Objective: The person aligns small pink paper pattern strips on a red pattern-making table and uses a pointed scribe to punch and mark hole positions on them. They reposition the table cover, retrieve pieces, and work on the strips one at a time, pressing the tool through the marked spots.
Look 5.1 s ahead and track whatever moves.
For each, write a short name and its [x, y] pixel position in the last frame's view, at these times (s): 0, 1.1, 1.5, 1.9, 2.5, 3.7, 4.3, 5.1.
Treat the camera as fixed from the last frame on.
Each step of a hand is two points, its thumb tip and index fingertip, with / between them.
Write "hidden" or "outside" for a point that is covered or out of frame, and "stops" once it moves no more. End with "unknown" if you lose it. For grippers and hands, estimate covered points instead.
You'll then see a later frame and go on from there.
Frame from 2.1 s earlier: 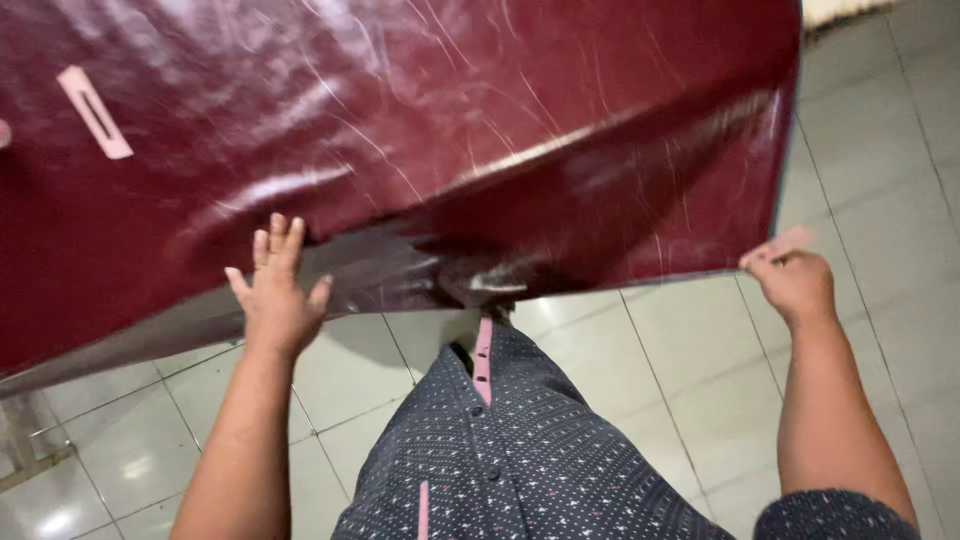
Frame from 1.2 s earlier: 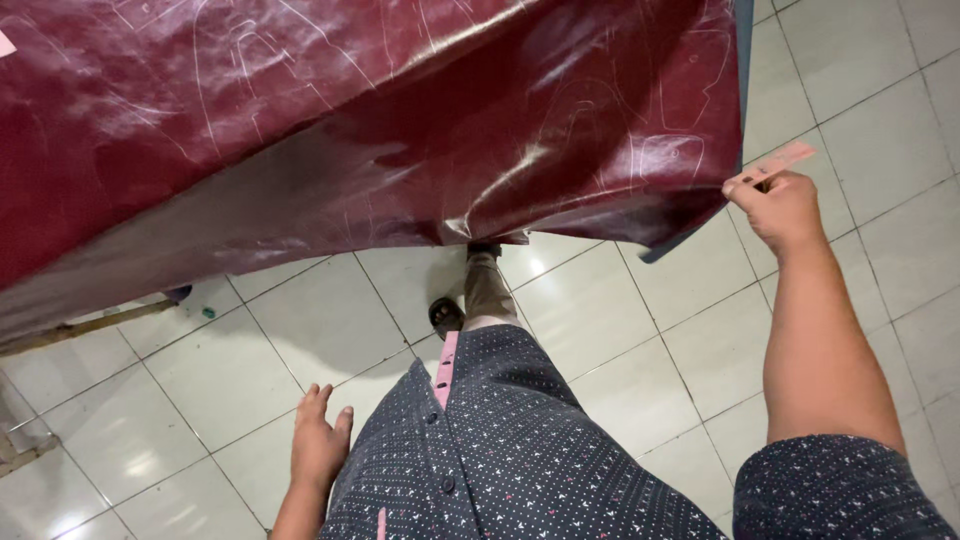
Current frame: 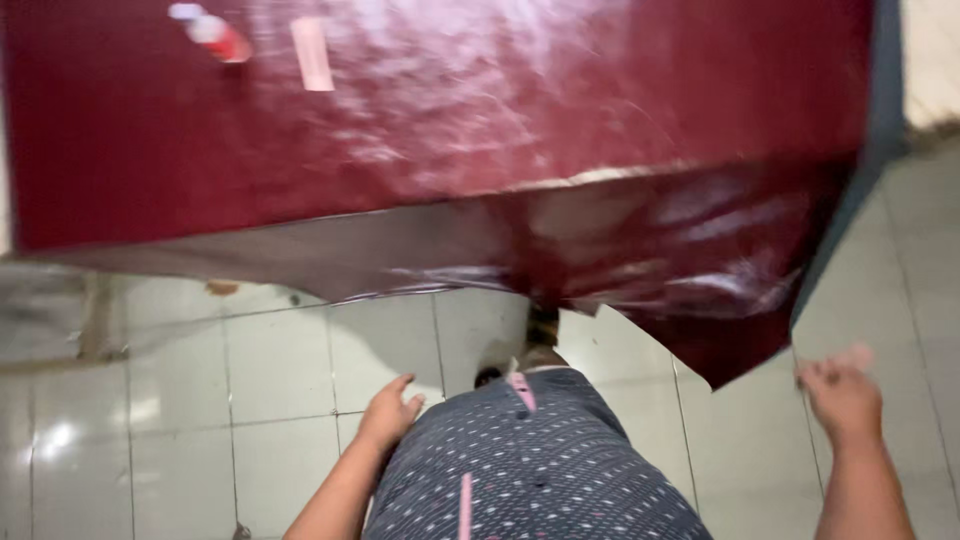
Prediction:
dark red leather sheet: [465, 158] [465, 158] [465, 158] [465, 158] [465, 158] [465, 158] [478, 56] [511, 79]
pink pattern strip with two holes: [840, 363] [618, 199] [534, 217] [493, 228] [416, 186] [420, 229] [406, 263] [404, 281]
left hand: [435, 387]/[420, 359] [421, 238]/[417, 224] [470, 222]/[470, 200] [454, 210]/[470, 205] [389, 166]/[400, 164] [402, 208]/[395, 188] [392, 248]/[383, 228] [393, 263]/[382, 243]
right hand: [774, 337]/[786, 365] [617, 215]/[617, 214] [557, 222]/[550, 216] [542, 219]/[536, 226] [626, 271]/[638, 278] [631, 245]/[627, 243] [791, 153]/[853, 126] [900, 154]/[869, 179]

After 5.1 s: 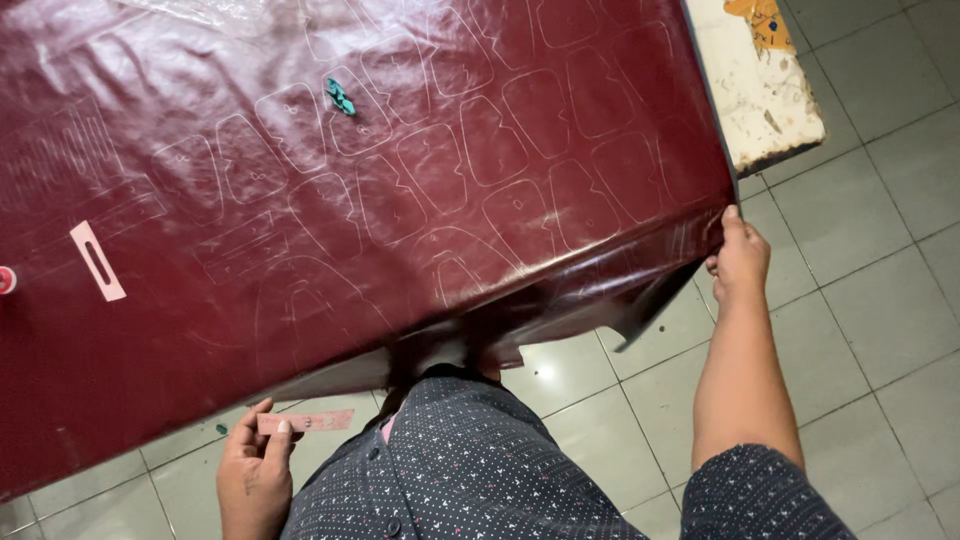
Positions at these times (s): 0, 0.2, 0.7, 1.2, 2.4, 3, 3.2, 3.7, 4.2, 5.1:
dark red leather sheet: [345, 202] [345, 206] [350, 204] [362, 217] [359, 265] [379, 308] [372, 314] [357, 287] [300, 184] [300, 184]
pink pattern strip with two holes: [306, 423] [307, 431] [319, 450] [335, 430] [327, 484] [328, 515] [333, 518] [356, 523] [406, 409] [119, 368]
thin metal scribe: hidden hidden hidden [703, 334] [702, 362] [743, 385] [755, 386] [733, 368] [633, 318] [458, 231]
left hand: [286, 413]/[271, 389] [285, 420]/[271, 398] [299, 440]/[286, 417] [317, 417]/[307, 391] [305, 482]/[301, 455] [311, 504]/[311, 475] [316, 507]/[316, 479] [325, 506]/[334, 492] [369, 419]/[373, 404] [82, 338]/[81, 323]
right hand: [729, 179]/[712, 204] [697, 189]/[690, 201] [613, 274]/[617, 270] [689, 317]/[687, 325] [681, 355]/[678, 342] [723, 377]/[726, 356] [728, 370]/[738, 348] [701, 359]/[705, 349] [487, 359]/[479, 344] [424, 221]/[440, 214]

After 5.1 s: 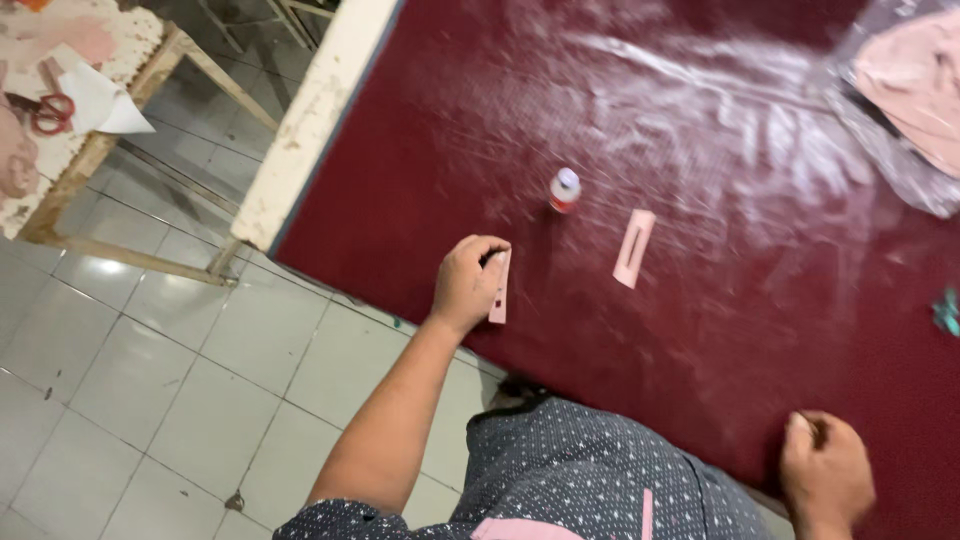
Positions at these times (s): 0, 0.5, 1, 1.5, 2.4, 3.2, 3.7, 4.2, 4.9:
pink pattern strip with two holes: [499, 287] [462, 219] [464, 215] [466, 222] [568, 286] [548, 279] [519, 255] [515, 285] [540, 338]
thin metal scribe: [818, 435] [834, 452] [842, 471] [834, 469] [821, 464] hidden hidden outside [770, 422]
left hand: [505, 248]/[509, 237] [460, 216]/[472, 184] [464, 219]/[478, 199] [463, 229]/[473, 205] [562, 296]/[575, 273] [539, 287]/[553, 263] [515, 262]/[524, 239] [526, 315]/[511, 278] [530, 348]/[526, 325]
right hand: [794, 398]/[803, 400] [825, 425]/[826, 424] [834, 443]/[831, 445] [828, 446]/[831, 451] [810, 427]/[819, 441] outside/[847, 527] outside [802, 532]/[817, 529] [728, 437]/[738, 429]

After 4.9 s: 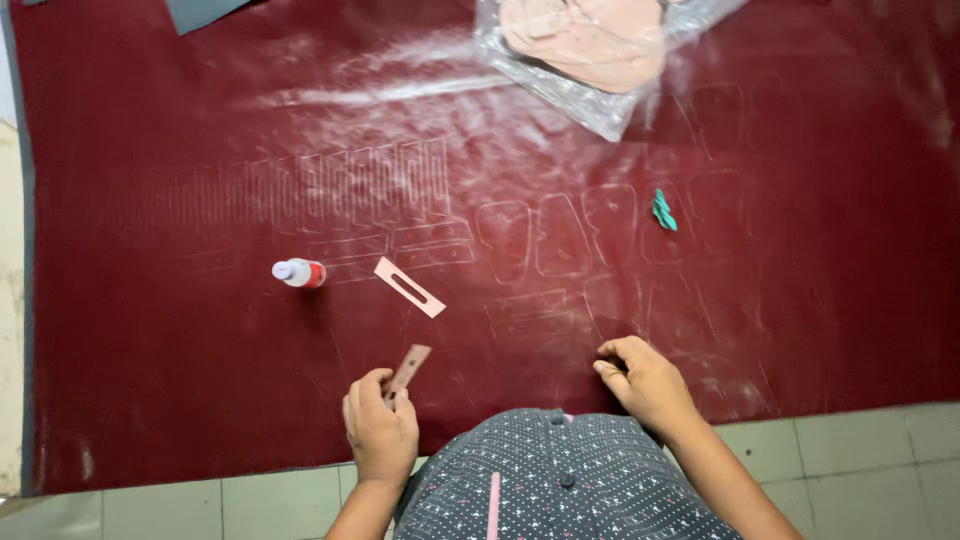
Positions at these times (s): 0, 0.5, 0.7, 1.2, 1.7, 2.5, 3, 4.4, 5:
pink pattern strip with two holes: [405, 375] [503, 292] [518, 213] [509, 210] [505, 212] [505, 211] [504, 213] [501, 165] [504, 167]
thin metal scribe: [616, 343] [560, 281] [581, 206] hidden hidden hidden hidden hidden hidden
left hand: [401, 391]/[387, 371] [476, 296]/[477, 280] [467, 247]/[470, 225] [520, 274]/[503, 228] [517, 276]/[498, 230] [521, 275]/[501, 233] [520, 275]/[500, 233] [533, 230]/[504, 177] [535, 230]/[504, 178]
right hand: [600, 366]/[606, 353] [535, 293]/[536, 289] [555, 209]/[562, 208] [579, 204]/[583, 190] [583, 239]/[584, 217] [547, 247]/[543, 213] [548, 248]/[549, 215] [541, 200]/[547, 166] [544, 200]/[549, 168]

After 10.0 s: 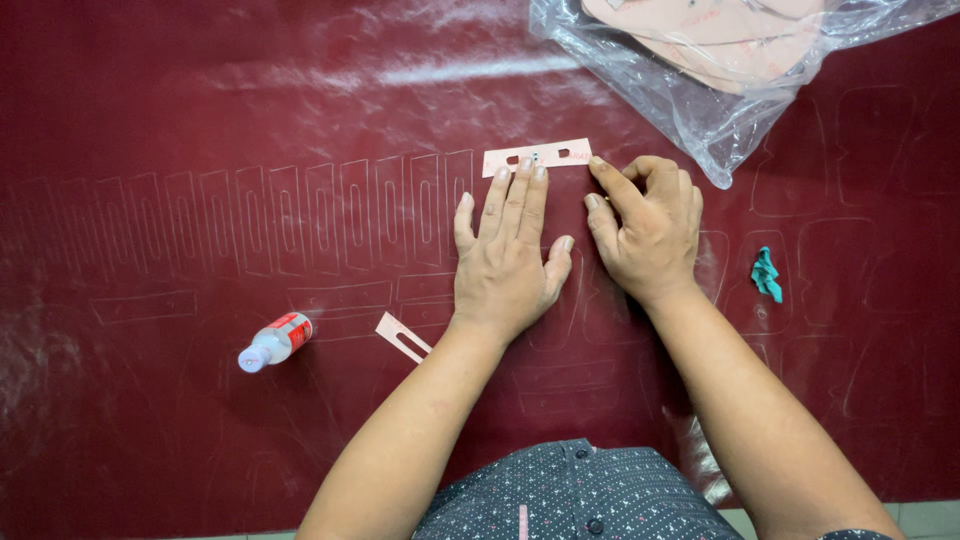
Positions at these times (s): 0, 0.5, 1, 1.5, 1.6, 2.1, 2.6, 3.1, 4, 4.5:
pink pattern strip with two holes: [537, 156] [536, 154] [533, 163] [535, 209] [536, 210] [538, 212] stops
left hand: [566, 245]/[535, 169] [557, 238]/[533, 168] [510, 205]/[522, 158] [582, 323]/[569, 264] [584, 324]/[568, 266] [584, 324]/[569, 265] [551, 290]/[527, 230] [551, 291]/[525, 233] [551, 291]/[527, 233] [576, 301]/[554, 244]
right hand: [590, 202]/[594, 167] [589, 200]/[593, 164] [576, 168]/[578, 149] [585, 215]/[585, 194] [584, 216]/[586, 195] [588, 220]/[588, 195] [588, 221]/[587, 196] [597, 226]/[594, 201] stops

